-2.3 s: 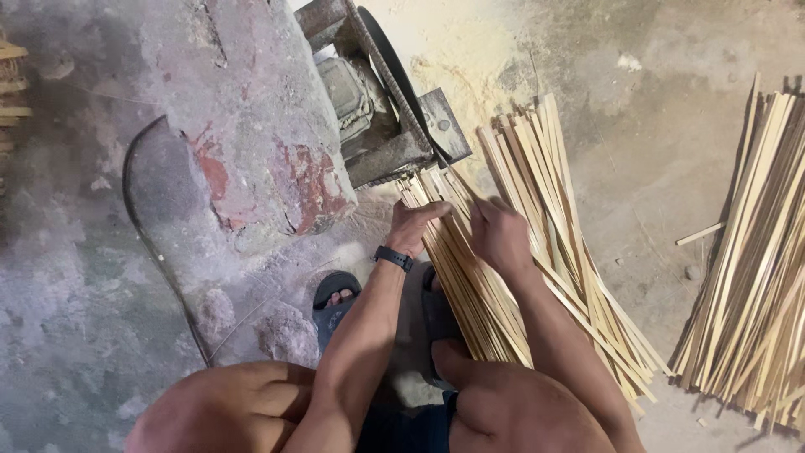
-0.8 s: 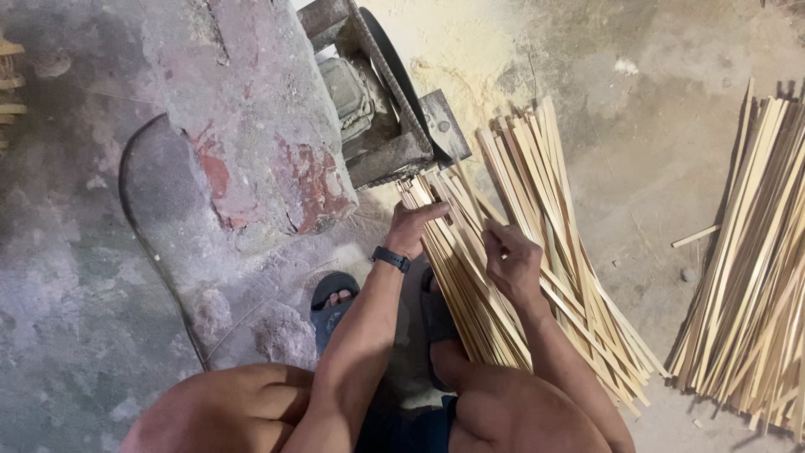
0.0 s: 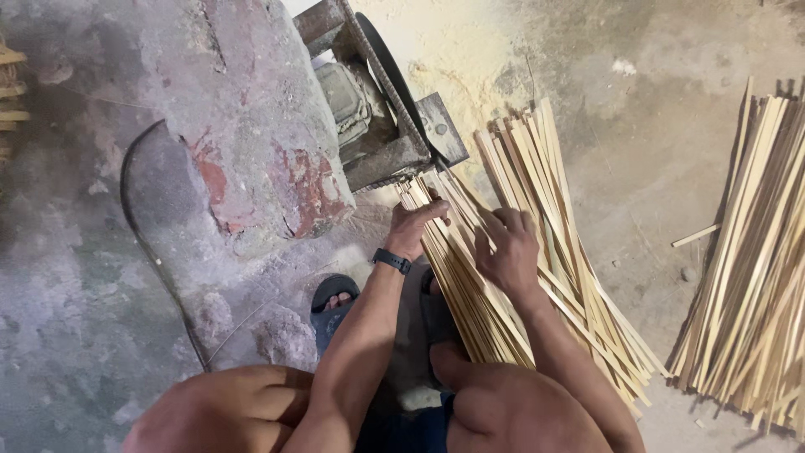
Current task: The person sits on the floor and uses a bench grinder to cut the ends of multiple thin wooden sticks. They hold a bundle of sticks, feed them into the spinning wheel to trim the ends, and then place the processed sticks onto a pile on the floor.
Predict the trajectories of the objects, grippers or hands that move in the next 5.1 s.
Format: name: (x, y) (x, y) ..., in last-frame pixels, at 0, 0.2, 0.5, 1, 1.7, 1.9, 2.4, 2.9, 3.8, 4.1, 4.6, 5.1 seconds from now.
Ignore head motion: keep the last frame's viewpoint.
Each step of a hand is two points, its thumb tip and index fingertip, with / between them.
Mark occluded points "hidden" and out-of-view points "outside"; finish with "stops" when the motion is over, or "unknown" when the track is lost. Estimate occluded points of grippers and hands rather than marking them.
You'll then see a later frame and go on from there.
right hand: (477, 224)/(476, 210) (476, 231)/(475, 221) (463, 201)/(461, 188) (491, 243)/(493, 224) (484, 241)/(479, 226) (478, 220)/(474, 204) (478, 214)/(471, 194) (482, 249)/(481, 240) (474, 209)/(470, 193) (478, 236)/(478, 220) (457, 193)/(455, 183) (473, 223)/(471, 212)

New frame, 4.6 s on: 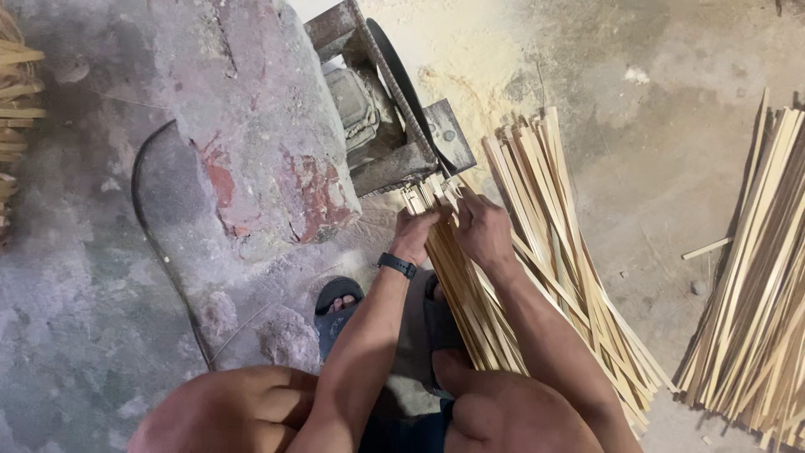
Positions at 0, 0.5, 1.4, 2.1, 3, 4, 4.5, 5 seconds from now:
right hand: (463, 203)/(461, 193) (478, 234)/(476, 222) (481, 245)/(480, 234) (474, 216)/(472, 209) (463, 201)/(462, 198) (479, 219)/(475, 207) (473, 217)/(471, 204) (478, 247)/(485, 226)

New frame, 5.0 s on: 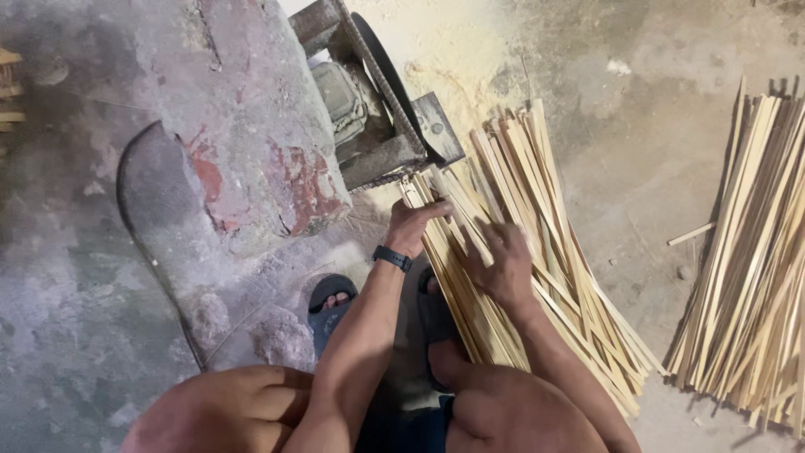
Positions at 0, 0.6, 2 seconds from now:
right hand: (471, 237)/(478, 216) (464, 202)/(460, 188) (469, 233)/(475, 222)

